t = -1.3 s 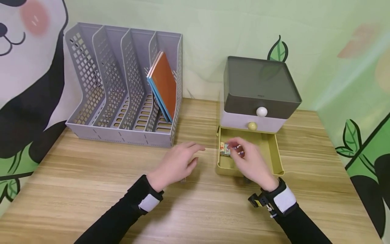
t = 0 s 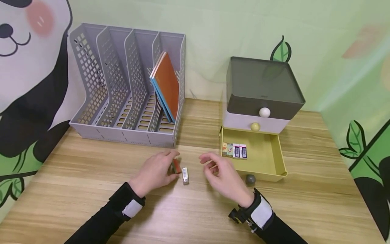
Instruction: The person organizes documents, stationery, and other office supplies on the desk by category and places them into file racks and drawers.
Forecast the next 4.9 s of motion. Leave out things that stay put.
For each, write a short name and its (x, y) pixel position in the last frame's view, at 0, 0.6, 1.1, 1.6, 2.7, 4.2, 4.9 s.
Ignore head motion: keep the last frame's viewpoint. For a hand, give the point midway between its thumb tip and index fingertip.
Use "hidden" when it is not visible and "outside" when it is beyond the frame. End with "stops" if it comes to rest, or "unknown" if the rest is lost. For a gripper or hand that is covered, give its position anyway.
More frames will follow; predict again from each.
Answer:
orange and green eraser: (175, 166) (176, 165) (181, 160) (194, 157) (219, 155) (254, 154) (250, 153)
left hand: (178, 161) (177, 159) (180, 156) (192, 154) (216, 151) (224, 165) (219, 160)
right hand: (199, 160) (201, 161) (204, 161) (209, 154) (215, 146) (249, 142) (247, 143)

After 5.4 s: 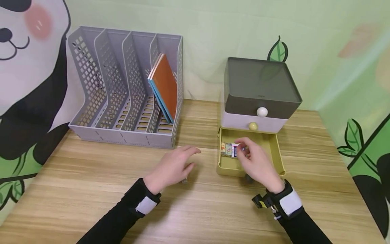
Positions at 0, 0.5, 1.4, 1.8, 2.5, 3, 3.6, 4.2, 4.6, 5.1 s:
small eraser with white barcode label: (184, 176) (184, 176) (184, 176) (183, 174) (200, 161) (210, 156) (217, 155) (231, 149) (250, 147) (255, 152)
left hand: (196, 155) (189, 165) (187, 169) (186, 167) (199, 156) (208, 151) (214, 150) (220, 158) (222, 165) (220, 165)
right hand: (231, 144) (210, 156) (206, 159) (207, 160) (208, 155) (209, 150) (214, 149) (229, 145) (245, 141) (249, 142)

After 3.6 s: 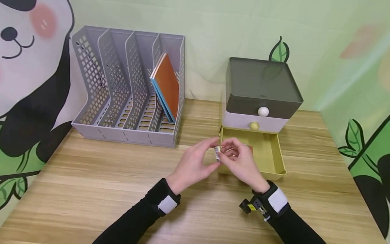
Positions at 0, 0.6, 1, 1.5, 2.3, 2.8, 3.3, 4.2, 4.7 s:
small eraser with white barcode label: (218, 154) (232, 148) (251, 146) (256, 152) (255, 150) (255, 150) (255, 150) hidden hidden
yellow drawer with dark knob: (252, 156) (252, 156) (252, 156) (252, 156) (252, 156) (251, 154) (251, 151) (250, 136) (249, 134)
left hand: (216, 149) (222, 157) (223, 164) (221, 164) (229, 173) (229, 181) (230, 174) (232, 150) (231, 144)
right hand: (215, 149) (230, 145) (246, 140) (250, 142) (240, 154) (238, 170) (238, 166) (247, 150) (245, 146)

